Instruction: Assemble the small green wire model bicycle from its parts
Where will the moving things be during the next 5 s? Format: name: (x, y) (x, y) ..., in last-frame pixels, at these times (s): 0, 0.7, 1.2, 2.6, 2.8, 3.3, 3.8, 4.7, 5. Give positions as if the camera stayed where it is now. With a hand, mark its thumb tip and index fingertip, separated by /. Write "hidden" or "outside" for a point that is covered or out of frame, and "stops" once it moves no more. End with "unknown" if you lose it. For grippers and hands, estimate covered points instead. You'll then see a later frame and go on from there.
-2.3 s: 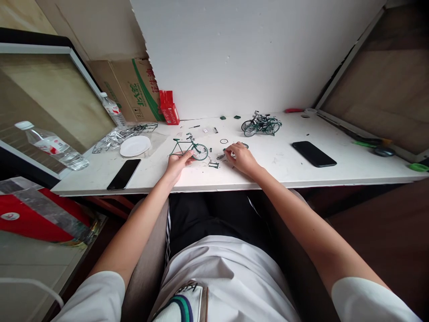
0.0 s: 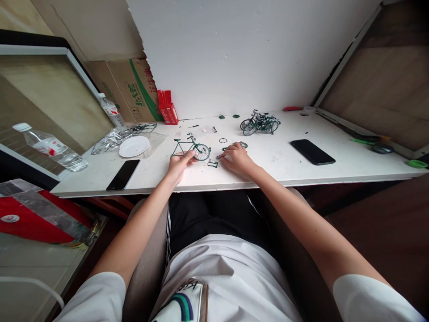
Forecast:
left hand: (195, 151)/(194, 153) (197, 152)/(196, 153) (198, 152)/(196, 154) (202, 153)/(200, 156) (203, 154)/(201, 156) (204, 155)/(203, 158) (204, 154)/(203, 160) (205, 155)/(205, 160) (208, 160)/(205, 160)
right hand: (223, 158)/(221, 158) (223, 161)/(221, 162) (221, 159)/(218, 160) (206, 156)/(207, 156) (206, 156)/(207, 157) stops

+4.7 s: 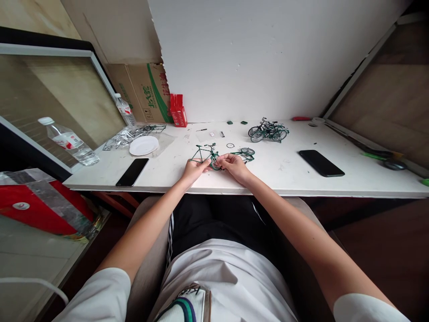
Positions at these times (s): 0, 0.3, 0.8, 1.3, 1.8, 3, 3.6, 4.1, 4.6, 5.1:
left hand: (214, 159)/(212, 163) (216, 164)/(213, 164) (215, 163)/(211, 162) (213, 162)/(210, 159) (213, 162)/(211, 158) (208, 157)/(205, 155) stops
right hand: (217, 159)/(218, 160) (217, 159)/(219, 162) (224, 151)/(224, 154) (218, 157)/(218, 156) (217, 158)/(218, 156) (232, 151)/(233, 146) (233, 156)/(233, 144) (220, 166)/(214, 165) (223, 163)/(219, 159) (222, 164)/(218, 163)

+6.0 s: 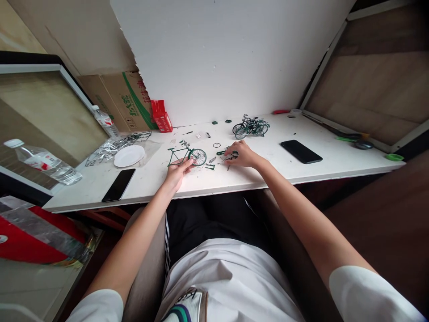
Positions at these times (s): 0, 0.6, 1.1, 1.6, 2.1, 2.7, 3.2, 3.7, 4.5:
loose spoked model wheel: (232, 149) (232, 149) (232, 149) (232, 149) (232, 149) (232, 146) (234, 148) (242, 141) (247, 149)
right hand: (225, 162)/(225, 157) (237, 151)/(236, 155) (239, 150)/(236, 149) (227, 158)/(220, 158) (228, 159)/(220, 158) (231, 152)/(234, 135) (233, 151)/(234, 140) (246, 138)/(245, 139) (248, 142)/(244, 137)

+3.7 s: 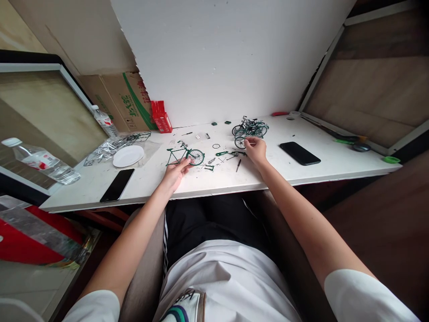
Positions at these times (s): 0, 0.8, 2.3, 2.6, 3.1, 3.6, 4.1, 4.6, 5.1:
loose spoked model wheel: (241, 142) (246, 150) hidden hidden hidden (248, 149) stops

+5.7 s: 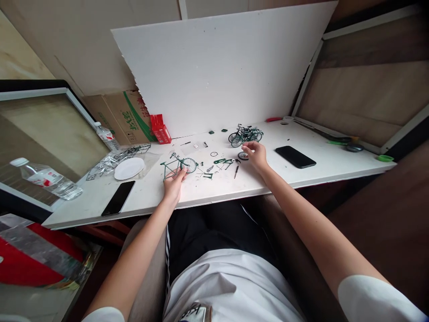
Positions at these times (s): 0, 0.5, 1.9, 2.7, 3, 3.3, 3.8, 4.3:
green model bicycle frame with front wheel: (178, 165) (173, 166) (185, 167) (187, 168) (187, 168) (188, 168) stops
left hand: (187, 169)/(183, 169) (183, 167)/(177, 169) (192, 171)/(189, 170) (195, 172)/(191, 170) (195, 172)/(191, 170) (197, 173)/(193, 171) (198, 175)/(194, 172) (199, 176)/(196, 173)
right hand: (241, 145)/(243, 146) (243, 146)/(242, 148) (202, 177)/(202, 177) (205, 177)/(202, 177) (204, 175)/(204, 174) stops

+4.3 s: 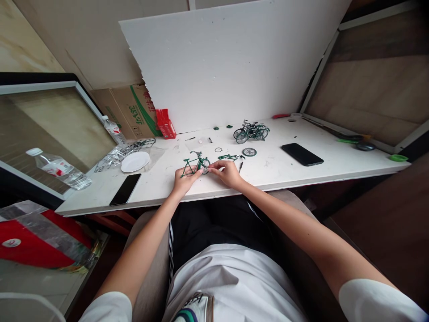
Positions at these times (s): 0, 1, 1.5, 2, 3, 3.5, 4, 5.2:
right hand: (208, 168)/(209, 169) (209, 166)/(212, 168) (208, 166)/(212, 173) (209, 169)/(210, 169) (210, 165)/(210, 160) (211, 164)/(211, 160) (210, 165)/(211, 161) (209, 166)/(213, 169)

